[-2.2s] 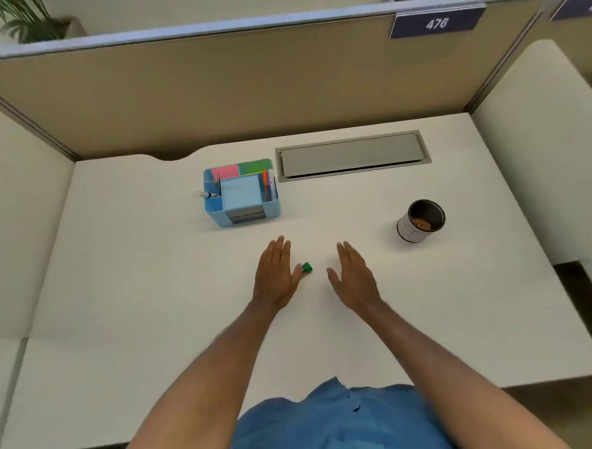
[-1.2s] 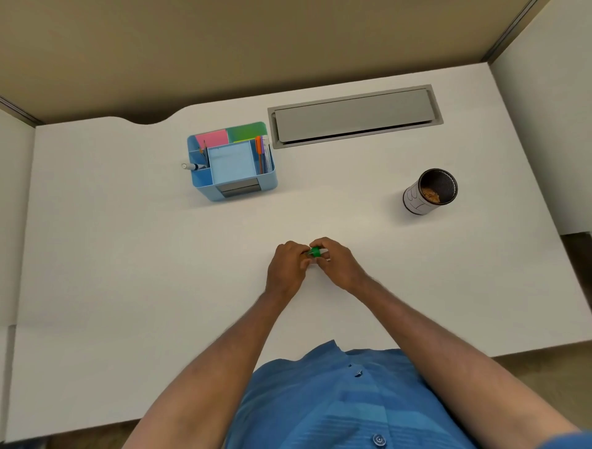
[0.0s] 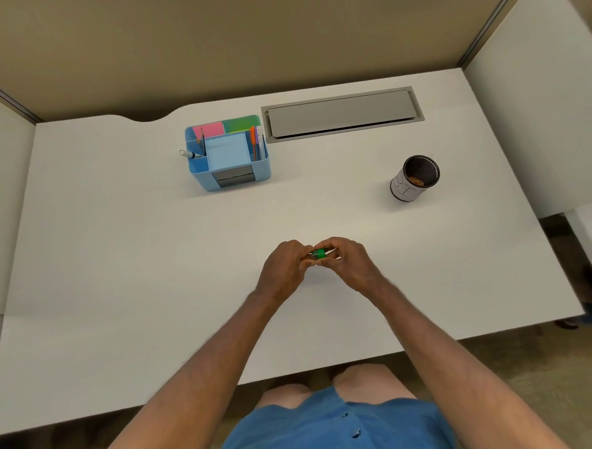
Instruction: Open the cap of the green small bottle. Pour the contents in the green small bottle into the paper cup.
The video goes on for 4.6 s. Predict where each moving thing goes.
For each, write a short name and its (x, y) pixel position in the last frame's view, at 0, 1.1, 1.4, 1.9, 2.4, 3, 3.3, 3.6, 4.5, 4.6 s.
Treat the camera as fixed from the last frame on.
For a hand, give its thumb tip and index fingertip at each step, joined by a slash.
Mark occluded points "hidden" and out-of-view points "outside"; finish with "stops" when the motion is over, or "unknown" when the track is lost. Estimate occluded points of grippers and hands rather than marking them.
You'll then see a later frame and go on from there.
small clear bottle: (309, 256) (327, 248) (328, 248) (324, 246) (329, 246) (384, 210) (418, 202) (447, 179) (436, 175) (436, 174)
green bottle cap: (319, 254) (337, 245) (341, 245) (350, 233) (350, 241) (356, 241) (359, 241) (362, 240) hidden hidden
left hand: (313, 258)/(312, 258) (332, 250)/(331, 249) (331, 251)/(331, 248) (327, 252)/(325, 243) (331, 251)/(329, 242) (385, 216)/(386, 205) (406, 205)/(399, 194) (424, 195)/(400, 163) (430, 188)/(412, 158) (429, 188)/(412, 159)
right hand: (317, 262)/(315, 253) (337, 254)/(332, 244) (341, 254)/(335, 243) (349, 241)/(347, 228) (351, 250)/(345, 237) (383, 216)/(379, 211) (419, 207)/(420, 200) (447, 187)/(446, 175) (439, 182)/(438, 168) (439, 182)/(440, 168)

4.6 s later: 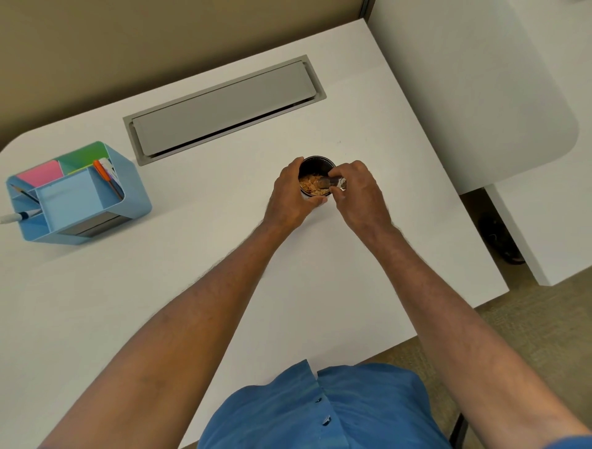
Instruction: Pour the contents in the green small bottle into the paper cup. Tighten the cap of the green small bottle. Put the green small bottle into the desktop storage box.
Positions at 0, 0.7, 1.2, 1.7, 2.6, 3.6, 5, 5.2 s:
small clear bottle: (330, 182) (326, 223) (281, 266) (209, 300) (129, 342) (126, 322) (17, 221) hidden
green bottle cap: hidden hidden (239, 269) (181, 296) (90, 358) (96, 332) (18, 209) (25, 220)
left hand: (327, 199)/(304, 164) (272, 273)/(259, 256) (235, 264)/(242, 256) (179, 293)/(184, 288) (106, 360)/(104, 339) (109, 334)/(105, 320) (12, 239)/(13, 236) (21, 233)/(17, 228)
right hand: (335, 191)/(333, 174) (326, 236)/(328, 221) (284, 275)/(281, 261) (206, 312)/(206, 293) (133, 352)/(123, 334) (132, 328)/(111, 317) (20, 219)/(18, 203) (29, 228)/(22, 215)

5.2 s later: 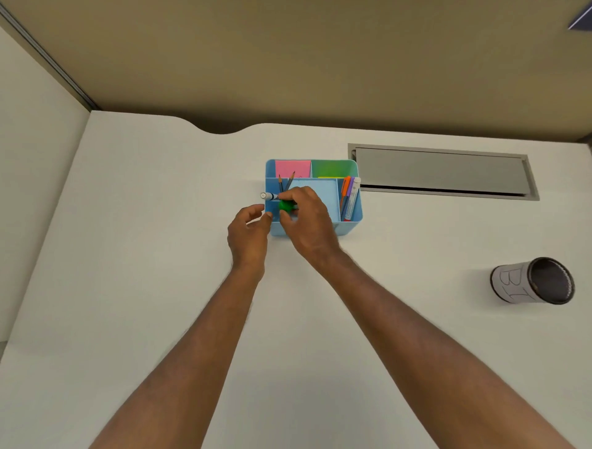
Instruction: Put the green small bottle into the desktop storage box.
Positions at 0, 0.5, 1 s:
right hand: (283, 212)/(283, 199) (278, 210)/(276, 210) (286, 220)/(284, 201)

